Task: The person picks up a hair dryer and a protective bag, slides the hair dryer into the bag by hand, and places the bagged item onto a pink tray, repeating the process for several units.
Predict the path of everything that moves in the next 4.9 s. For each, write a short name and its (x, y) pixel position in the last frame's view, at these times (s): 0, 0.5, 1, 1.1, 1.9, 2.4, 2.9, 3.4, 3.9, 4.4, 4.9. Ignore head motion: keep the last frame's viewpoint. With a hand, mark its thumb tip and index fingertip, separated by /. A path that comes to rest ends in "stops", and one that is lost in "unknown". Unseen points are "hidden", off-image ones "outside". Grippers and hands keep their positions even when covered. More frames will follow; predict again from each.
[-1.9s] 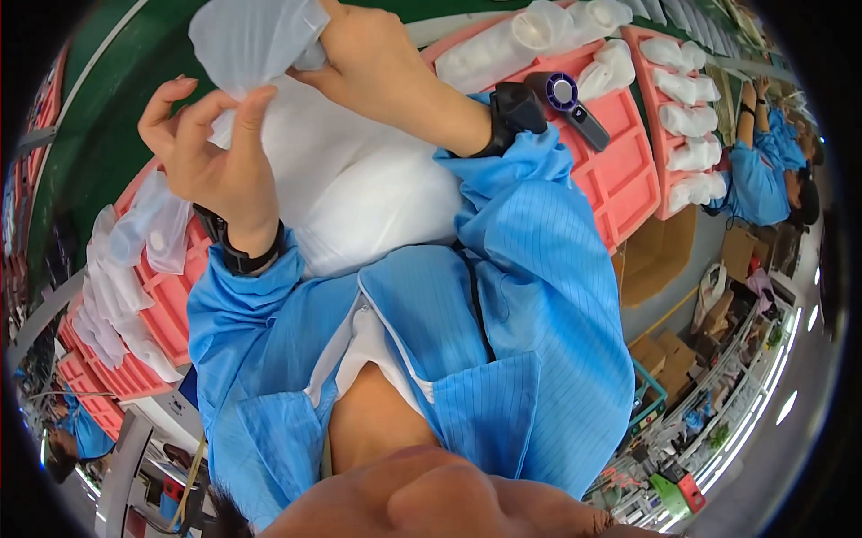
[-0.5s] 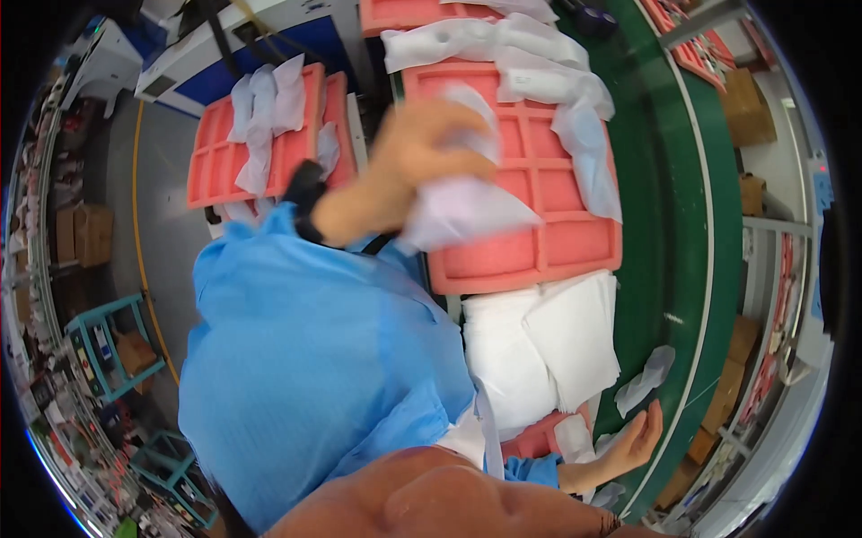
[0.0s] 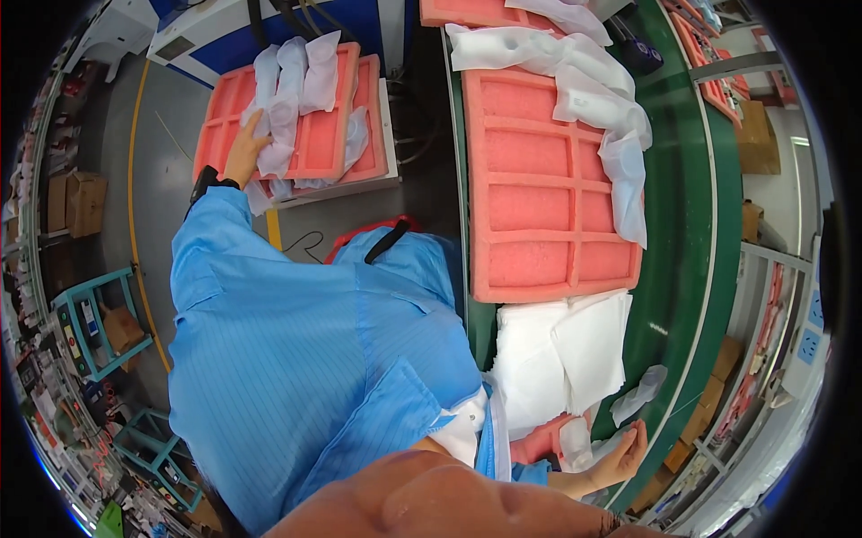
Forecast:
lilac handheld fan in white bag: (276, 141) (274, 136) (281, 121) (281, 121) (281, 121) hidden hidden hidden hidden (259, 134) (273, 57)
lilac handheld fan in white bag: (319, 74) (319, 74) (319, 74) (319, 74) (320, 72) (270, 127) (264, 125) outside outside outside outside
left hand: (266, 142)/(270, 125) (260, 147)/(245, 130) (280, 94)/(259, 92) (277, 98)/(257, 94) (322, 102)/(301, 94) (284, 152)/(251, 141) (282, 149)/(247, 142) outside outside (289, 98)/(262, 90) (290, 69)/(267, 59)
right hand: (633, 433)/(641, 424) (623, 428)/(631, 418) (611, 423)/(621, 414) (614, 422)/(623, 413) unknown

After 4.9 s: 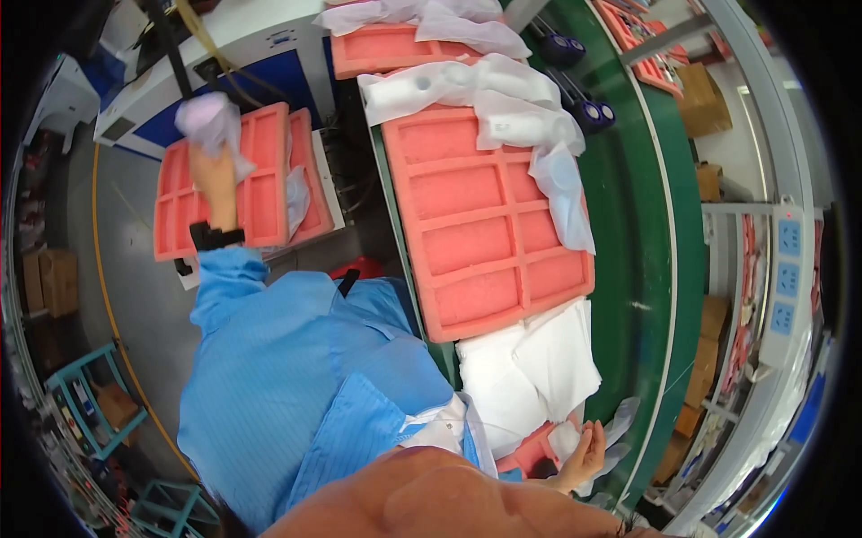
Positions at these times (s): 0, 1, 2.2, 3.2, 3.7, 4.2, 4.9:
lilac handheld fan in white bag: (211, 128) (366, 42) (366, 42) hidden hidden hidden hidden
light blue handheld fan in white bag: (563, 196) (558, 177) (257, 121) hidden hidden hidden hidden
dark handheld fan with purple ring: hidden hidden hidden hidden (564, 113) (624, 363) (634, 425)
left hand: (228, 140)/(205, 132) (571, 225)/(561, 206) (267, 149)/(253, 128) (565, 126)/(582, 120) (565, 123)/(583, 108) (613, 345)/(642, 341) (516, 380)/(566, 371)
right hand: (589, 431)/(597, 422) (565, 447)/(574, 438) (571, 442)/(579, 433) (601, 510)/(610, 500) (620, 484)/(634, 483) (607, 377)/(646, 371) (628, 417)/(647, 424)

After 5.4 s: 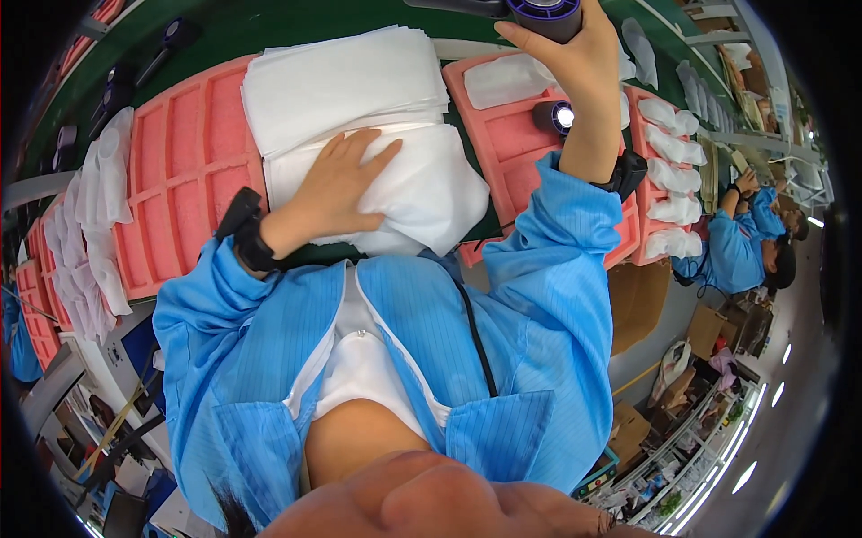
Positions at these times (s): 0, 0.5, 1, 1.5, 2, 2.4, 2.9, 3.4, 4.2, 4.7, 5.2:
dark handheld fan with purple ring: (519, 11) (508, 8) outside outside outside outside outside outside outside outside outside
white protective bag: hidden hidden hidden hidden hidden (339, 50) (357, 15) outside outside outside outside
left hand: (378, 207)/(396, 143) (329, 174)/(365, 142) (379, 236)/(410, 203) (357, 227)/(391, 192) (361, 206)/(383, 177) (410, 75)/(395, 63) (381, 51)/(371, 50) (344, 7)/(340, 12) (369, 39)/(372, 0) (301, 17)/outside outside
right hand: (504, 28)/outside (497, 31)/outside (474, 25)/outside (466, 26)/outside outside outside outside (479, 16)/outside (364, 15)/outside (344, 52)/outside (358, 24)/outside

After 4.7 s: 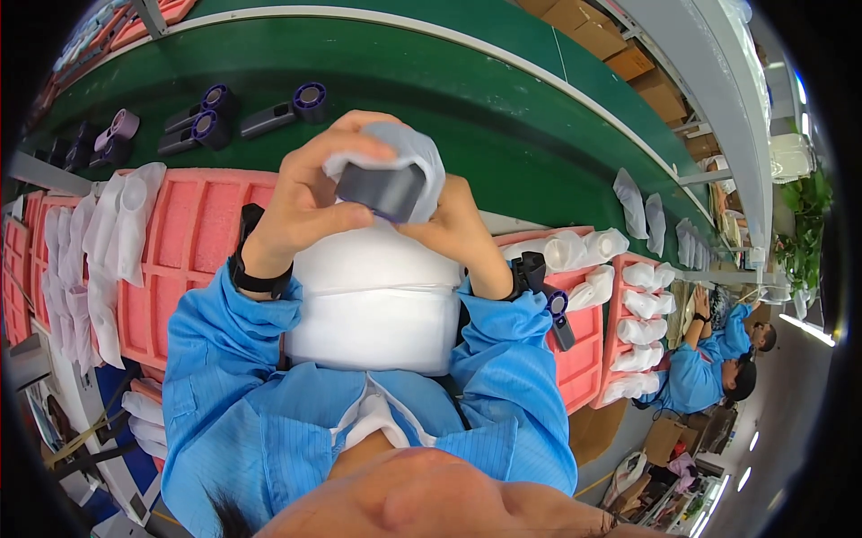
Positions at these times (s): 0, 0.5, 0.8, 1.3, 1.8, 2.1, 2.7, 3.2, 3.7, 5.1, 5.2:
dark handheld fan with purple ring: (382, 182) (394, 137) (423, 130) (603, 194) stops
dark handheld fan with purple ring: (291, 109) (291, 109) (306, 104) (390, 136) (522, 159) (541, 186) (447, 192) (423, 186) (373, 174) (554, 175) (554, 175)
dark handheld fan with purple ring: (197, 132) (197, 132) (197, 132) (197, 132) (197, 132) (197, 132) (197, 132) (197, 132) (197, 132) (281, 132) (287, 131)
white protective bag: (393, 159) (407, 139) (423, 130) (603, 194) stops
white protective bag: hidden hidden (375, 236) (375, 236) (379, 230) (405, 239) (399, 177) (406, 174) (378, 155) (554, 175) (554, 175)
left hand: (380, 216)/(391, 143) (380, 165)/(365, 158) (324, 98)/(308, 82) (354, 166)/(363, 126) (428, 246)/(422, 225) (420, 226)/(411, 218) (382, 164)/(386, 162) (403, 223)/(427, 198) (388, 198)/(388, 146) (252, 154)/(256, 127) (258, 154)/(262, 126)
right hand: (394, 224)/(397, 160) (409, 190)/(424, 164) (448, 165)/(455, 152) (420, 169)/(448, 115) (502, 169)/(543, 133) (525, 197)/(561, 150) (426, 217)/(444, 150) (405, 202)/(423, 132) (384, 219)/(425, 165) (436, 158)/(454, 120) (425, 163)/(441, 122)

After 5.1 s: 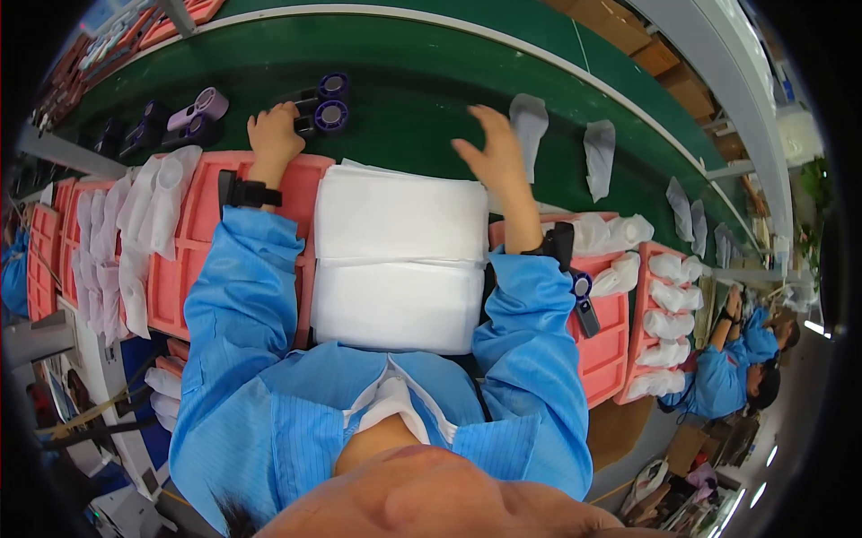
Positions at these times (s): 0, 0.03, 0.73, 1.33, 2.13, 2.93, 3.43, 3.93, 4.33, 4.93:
dark handheld fan with purple ring: (315, 120) (321, 118) (561, 142) (518, 179) (485, 173) (458, 159) (423, 139) (398, 176) (514, 115) (530, 125)
dark handheld fan with purple ring: (318, 91) (318, 91) (318, 91) (318, 91) (318, 91) (318, 91) (318, 91) (318, 91) (318, 91) (430, 105)
white protective bag: (401, 215) (401, 215) (418, 212) (410, 190) (425, 165) (447, 153) (433, 135) (398, 177) (514, 115) (530, 125)
left hand: (287, 139)/(291, 114) (293, 139)/(297, 113) (453, 223)/(442, 209) (424, 167)/(418, 170) (398, 142)/(401, 145) (435, 196)/(446, 148) (408, 167)/(383, 120) (382, 137)/(367, 129) (458, 213)/(447, 196) (452, 210)/(447, 203)
right hand: (466, 144)/(482, 108) (454, 148)/(470, 109) (540, 150)/(578, 117) (509, 204)/(528, 143) (475, 199)/(489, 140) (425, 184)/(469, 117) (431, 181)/(442, 141) (424, 212)/(425, 177) (498, 148)/(526, 126) (431, 114)/(453, 86)

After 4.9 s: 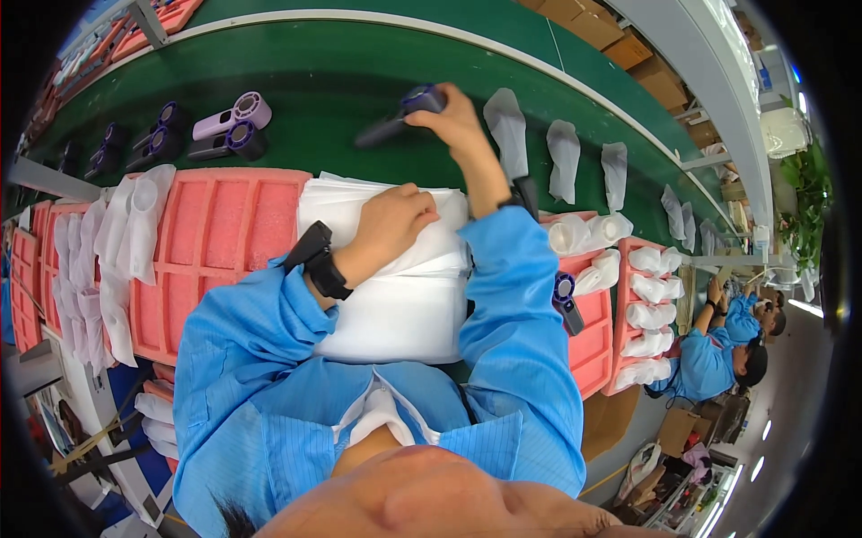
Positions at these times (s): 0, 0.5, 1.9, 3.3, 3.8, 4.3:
dark handheld fan with purple ring: (408, 113) (530, 194) (428, 145) (411, 133) (499, 129) (499, 129)
dark handheld fan with purple ring: (232, 140) (232, 140) (232, 140) (232, 140) (232, 140) (392, 117)
white protective bag: (384, 222) (398, 218) (420, 133) (412, 133) (499, 129) (499, 129)
white protective bag: hidden hidden hidden (387, 227) (367, 215) (385, 220)
left hand: (432, 218)/(426, 211) (420, 191)/(412, 193) (421, 196)/(425, 147) (368, 139)/(356, 125) (439, 238)/(439, 209) (426, 220)/(429, 211)
right hand: (408, 121)/(429, 91) (538, 221)/(558, 166) (404, 164)/(451, 120) (431, 180)/(437, 159) (334, 154)/(341, 118) (413, 142)/(437, 90)

